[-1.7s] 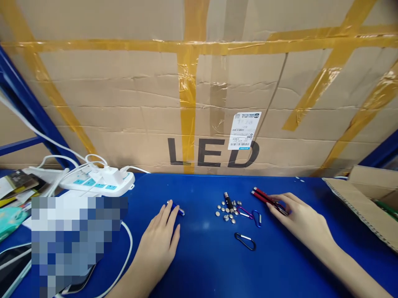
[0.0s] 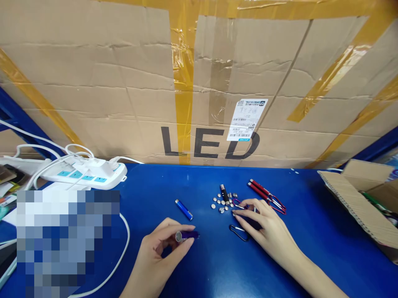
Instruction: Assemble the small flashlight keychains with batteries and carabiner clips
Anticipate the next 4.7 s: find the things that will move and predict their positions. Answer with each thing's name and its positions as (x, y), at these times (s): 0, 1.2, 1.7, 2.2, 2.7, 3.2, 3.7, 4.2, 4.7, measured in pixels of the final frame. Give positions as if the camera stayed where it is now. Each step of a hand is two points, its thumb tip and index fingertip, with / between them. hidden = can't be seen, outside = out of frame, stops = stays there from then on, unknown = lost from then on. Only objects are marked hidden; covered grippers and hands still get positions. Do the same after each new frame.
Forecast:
purple flashlight body: (187, 236) (184, 258) (186, 254) (180, 239) (181, 243) (178, 246) (187, 249) (187, 259) (187, 260)
left hand: (191, 237)/(196, 231) (198, 253)/(200, 267) (196, 254)/(201, 258) (178, 241)/(194, 234) (189, 242)/(193, 242) (189, 242)/(194, 243) (193, 248)/(198, 248) (195, 260)/(199, 254) (195, 262)/(199, 258)
right hand: (240, 216)/(233, 213) (201, 248)/(191, 249) (202, 256)/(196, 255) (207, 234)/(199, 230) (201, 247)/(194, 245) (205, 241)/(199, 240) (206, 245)/(201, 244) (205, 256)/(196, 251) (203, 261)/(189, 257)

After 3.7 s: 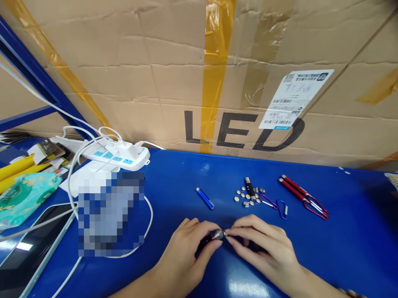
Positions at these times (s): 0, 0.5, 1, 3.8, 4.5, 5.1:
purple flashlight body: (211, 238) (214, 245) (214, 246) (200, 225) (201, 224) (201, 222)
silver button battery: (226, 234) (224, 242) hidden hidden (217, 232) (223, 227)
left hand: (216, 237)/(222, 238) (219, 249)/(223, 245) (219, 251)/(223, 248) (203, 228)/(207, 228) (193, 217)/(208, 216) (208, 224)/(213, 219)
right hand: (232, 238)/(226, 235) (230, 248)/(221, 242) (229, 253)/(215, 247) (185, 188)/(174, 185) (218, 218)/(208, 215) (222, 229)/(218, 231)

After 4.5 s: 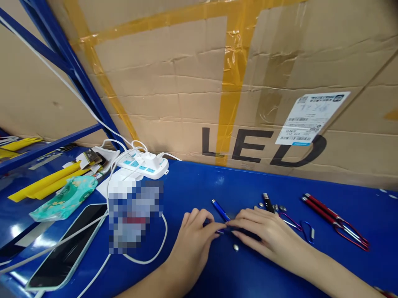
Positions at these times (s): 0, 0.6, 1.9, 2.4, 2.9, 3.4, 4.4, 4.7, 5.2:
purple flashlight body: (219, 235) (220, 234) (220, 246) (219, 237) (219, 236) (222, 246) (222, 245) (220, 242) (221, 239)
silver button battery: hidden hidden (256, 214) (256, 214) (252, 212) (232, 241) hidden hidden hidden
left hand: (211, 229)/(226, 229) (226, 237)/(231, 232) (234, 252)/(236, 250) (229, 236)/(232, 237) (226, 238)/(231, 240) (236, 249)/(237, 247) (233, 248)/(235, 247) (229, 243)/(229, 243) (227, 240)/(230, 244)
right hand: (236, 232)/(225, 228) (240, 245)/(237, 247) (234, 247)/(226, 249) (266, 209)/(261, 209) (256, 212)/(253, 213) (242, 249)/(232, 245) (270, 200)/(263, 199) (263, 206)/(257, 204) (259, 207)/(257, 207)

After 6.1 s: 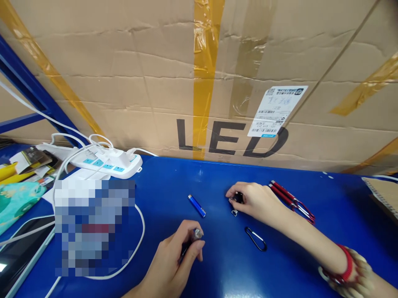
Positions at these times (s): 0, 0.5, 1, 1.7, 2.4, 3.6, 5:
silver flashlight end cap: (234, 212) (234, 212) (234, 212) (234, 212) (235, 211) (224, 215) (209, 237)
silver button battery: (229, 199) (228, 200) (205, 236) (207, 236) (207, 236) hidden hidden
left hand: (197, 237)/(202, 238) (202, 239)/(202, 240) (204, 242)/(213, 239) (205, 244)/(210, 238) (205, 244)/(210, 238) (202, 243)/(210, 238) (204, 242)/(213, 230)
right hand: (236, 200)/(228, 199) (229, 201)/(225, 201) (210, 235)/(203, 240) (237, 219)/(231, 208) (239, 214)/(231, 211) (218, 222)/(222, 216) (204, 248)/(210, 242)

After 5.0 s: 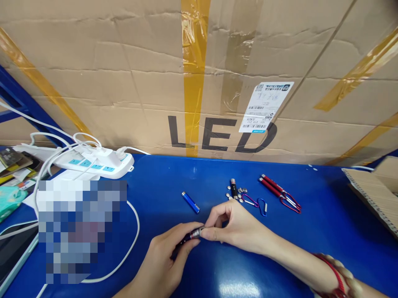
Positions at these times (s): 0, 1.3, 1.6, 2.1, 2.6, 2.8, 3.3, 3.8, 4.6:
purple flashlight body: (189, 237) (192, 241) (187, 234) (188, 242) (190, 247) (192, 245) (186, 236) (191, 247) (184, 236)
silver flashlight end cap: (201, 232) (203, 239) (201, 229) (202, 239) (203, 244) (203, 242) (200, 229) (205, 245) (198, 230)
left hand: (197, 237)/(206, 225) (193, 240)/(203, 242) (194, 232)/(202, 233) (197, 240)/(202, 247) (196, 245)/(199, 255) (195, 245)/(207, 242) (194, 234)/(201, 237) (203, 246)/(203, 257) (196, 232)/(202, 238)
right hand: (196, 243)/(203, 236) (195, 243)/(205, 242) (198, 231)/(202, 226) (212, 232)/(208, 235) (203, 240)/(206, 245) (201, 243)/(205, 246) (207, 232)/(200, 228) (212, 237)/(210, 244) (208, 230)/(198, 229)

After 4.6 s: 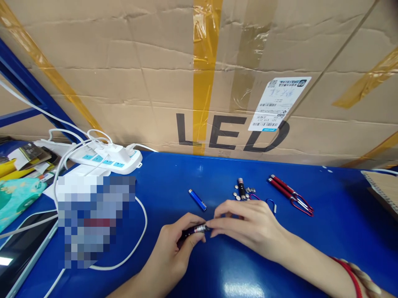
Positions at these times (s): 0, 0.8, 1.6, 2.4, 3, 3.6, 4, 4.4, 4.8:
purple flashlight body: (192, 232) (201, 239) (195, 238) (197, 235) (194, 229) (189, 228) (191, 229) (192, 231) (195, 231)
silver flashlight end cap: (206, 227) (211, 236) (210, 235) (207, 233) (207, 223) (238, 206) (240, 207) (240, 207) hidden
silver flashlight end cap: hidden hidden hidden hidden hidden hidden (247, 195) (244, 196) (213, 222)
left hand: (204, 229)/(209, 235) (202, 240)/(212, 239) (207, 236)/(211, 243) (201, 234)/(214, 231) (202, 226)/(207, 228) (200, 222)/(205, 220) (200, 224)/(205, 221) (202, 226)/(208, 223) (202, 229)/(211, 230)
right hand: (216, 228)/(207, 226) (206, 235)/(211, 239) (223, 233)/(216, 233) (202, 238)/(215, 243) (211, 228)/(205, 220) (241, 207)/(241, 209) (253, 189)/(250, 192) (247, 190)/(246, 194) (215, 222)/(214, 225)

